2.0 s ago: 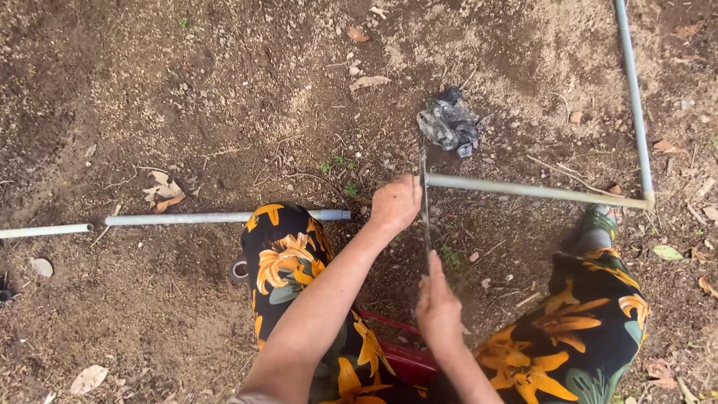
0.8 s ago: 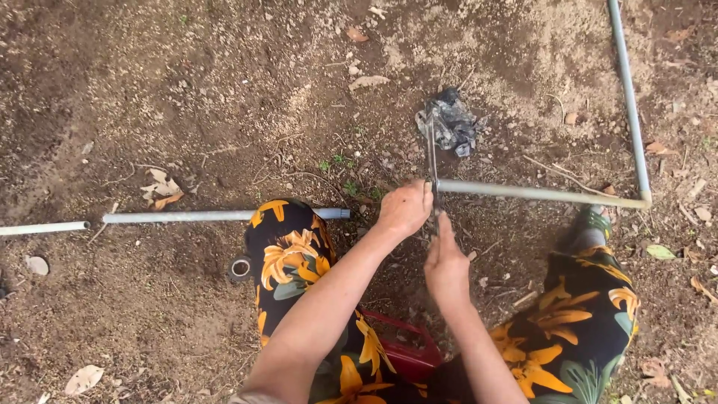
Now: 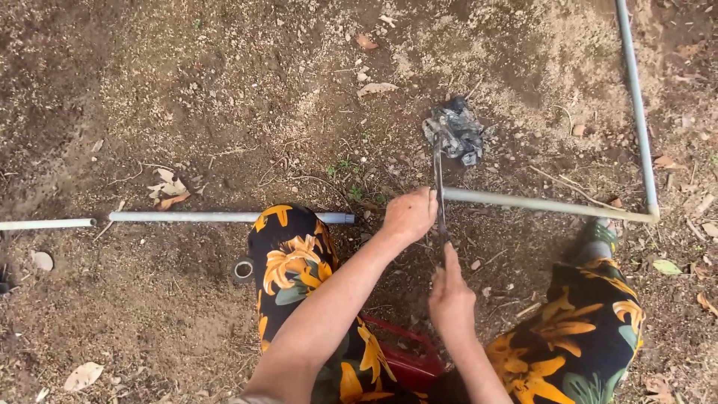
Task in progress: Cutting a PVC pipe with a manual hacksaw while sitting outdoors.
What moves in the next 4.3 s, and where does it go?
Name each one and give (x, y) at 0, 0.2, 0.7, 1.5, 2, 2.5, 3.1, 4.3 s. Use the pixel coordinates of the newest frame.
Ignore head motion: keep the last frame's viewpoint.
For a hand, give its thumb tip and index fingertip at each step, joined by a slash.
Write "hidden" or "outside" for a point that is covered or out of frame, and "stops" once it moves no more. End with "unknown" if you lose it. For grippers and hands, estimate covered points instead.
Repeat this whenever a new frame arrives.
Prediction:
hacksaw: (441, 205) (440, 189) (445, 189) (443, 187) (445, 190) (445, 185) (445, 183) (441, 190)
right hand: (442, 275)/(448, 246) (440, 260)/(443, 230) (442, 257)/(448, 227) (444, 253)/(446, 223) (443, 255)/(449, 225) (443, 250)/(449, 221) (442, 247)/(448, 219) (442, 262)/(449, 228)

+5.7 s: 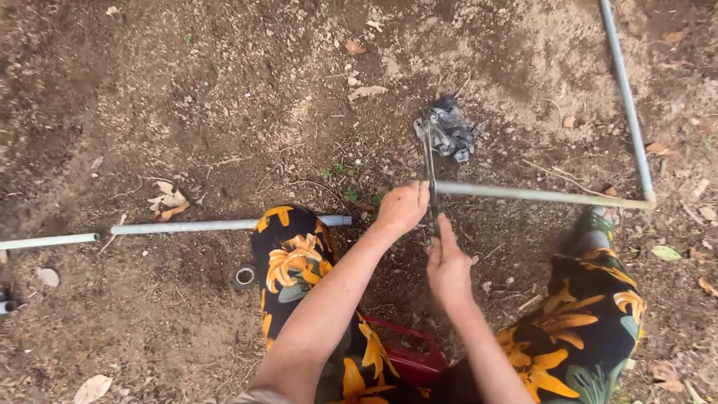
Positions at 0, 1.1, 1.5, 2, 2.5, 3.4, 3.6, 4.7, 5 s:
hacksaw: (432, 181) (431, 184) (430, 177) (433, 178) (434, 179) (432, 184) (429, 193) (431, 202) (434, 175)
right hand: (436, 246)/(437, 217) (436, 249)/(439, 221) (434, 243)/(441, 213) (435, 242)/(440, 214) (433, 241)/(439, 214) (436, 248)/(442, 222) (432, 261)/(439, 233) (433, 269)/(439, 239) (436, 237)/(441, 211)

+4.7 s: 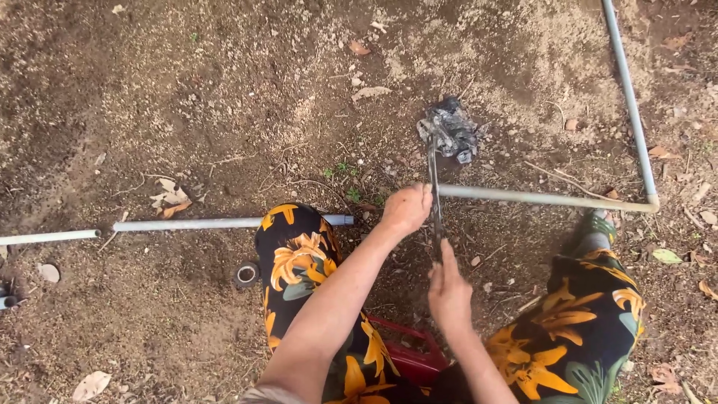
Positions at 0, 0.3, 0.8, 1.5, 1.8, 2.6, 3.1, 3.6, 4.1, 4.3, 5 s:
hacksaw: (435, 202) (439, 175) (438, 178) (428, 201) (443, 187) (448, 207) (436, 215) (434, 209) (431, 211) (433, 187) (427, 220)
left hand: (429, 189)/(428, 203) (440, 193)/(432, 204) (438, 194)/(428, 208) (424, 184)/(420, 202) (442, 199)/(435, 216) (430, 188)/(427, 207) (427, 187)/(425, 202) (427, 187)/(426, 202) (426, 192)/(421, 207) (433, 195)/(427, 209) (422, 187)/(417, 199)
right hand: (437, 269)/(443, 240) (440, 237)/(445, 212) (437, 241)/(444, 213) (435, 262)/(438, 234) (449, 247)/(454, 220) (449, 277)/(458, 251) (444, 280)/(448, 251) (439, 272)/(441, 244) (431, 274)/(435, 247) (434, 246)/(438, 219) (431, 281)/(432, 252)

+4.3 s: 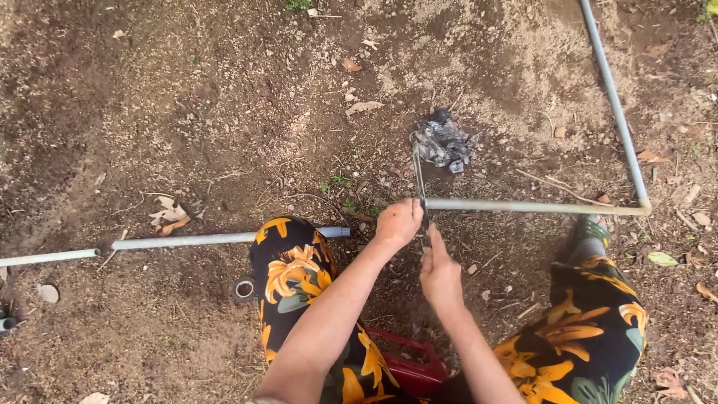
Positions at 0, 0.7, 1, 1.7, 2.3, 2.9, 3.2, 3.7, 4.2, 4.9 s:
hacksaw: (422, 196) (417, 228) (420, 196) (423, 224) (423, 211) (423, 193) (421, 220) (435, 205) (434, 198) (424, 209)
left hand: (422, 204)/(418, 217) (411, 196)/(407, 208) (421, 200)/(414, 214) (414, 198)/(413, 213) (416, 198)/(416, 212) (423, 202)/(417, 214) (417, 197)/(414, 209) (438, 218)/(431, 235) (434, 215)/(431, 230) (420, 198)/(418, 214)
right hand: (425, 254)/(428, 227) (423, 289)/(423, 260) (425, 254)/(425, 227) (432, 286)/(434, 263) (425, 272)/(427, 247) (426, 253)/(428, 228) (426, 285)/(427, 259) (441, 267)/(442, 244) (439, 259)/(441, 235) (435, 268)/(432, 248)

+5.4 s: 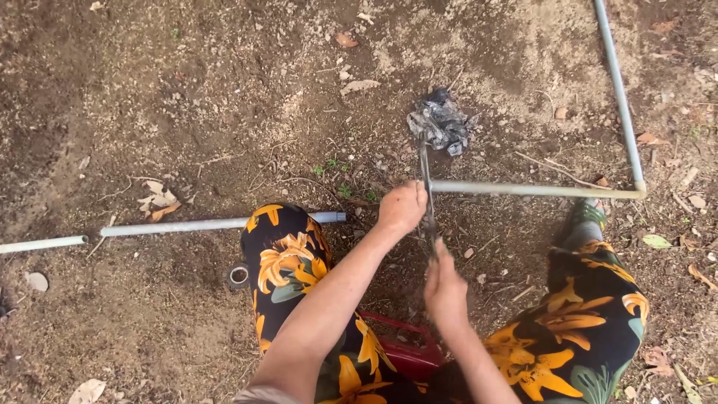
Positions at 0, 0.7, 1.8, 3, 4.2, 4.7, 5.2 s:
hacksaw: (430, 202) (427, 177) (427, 191) (453, 227) (429, 219) (441, 209) (434, 206)
right hand: (437, 262)/(437, 241) (433, 239)/(433, 216) (435, 253)/(436, 228) (458, 298)/(467, 273) (442, 284)/(443, 253) (451, 280)/(454, 252) (447, 273)/(449, 246)

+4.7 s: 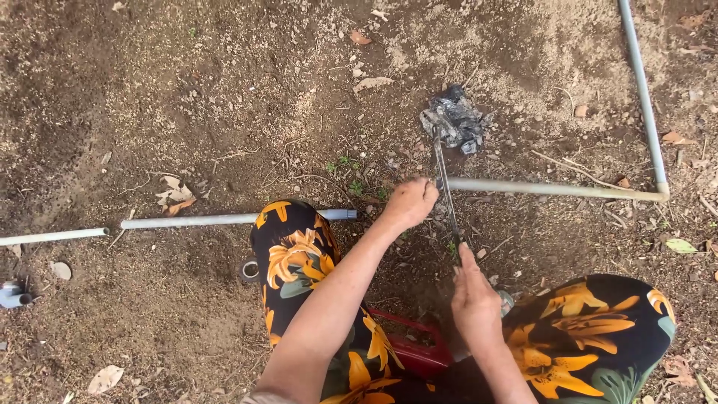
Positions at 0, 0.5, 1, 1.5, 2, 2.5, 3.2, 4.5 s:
hacksaw: (450, 205) (444, 202) (442, 189) (445, 211) (446, 209) (444, 206) (436, 200) (432, 201)
left hand: (433, 188)/(433, 200) (433, 187)/(433, 202) (434, 188)/(436, 199) (431, 182)/(433, 196) (435, 187)/(437, 199) (435, 187)/(435, 201) (432, 186)/(427, 196) (422, 178)/(423, 194)
right hand: (460, 277)/(462, 249) (455, 270)/(458, 243) (447, 256)/(450, 231) (457, 283)/(460, 258) (455, 274)/(458, 251) (452, 271)/(456, 247) (440, 269)/(443, 238) (439, 260)/(443, 235)

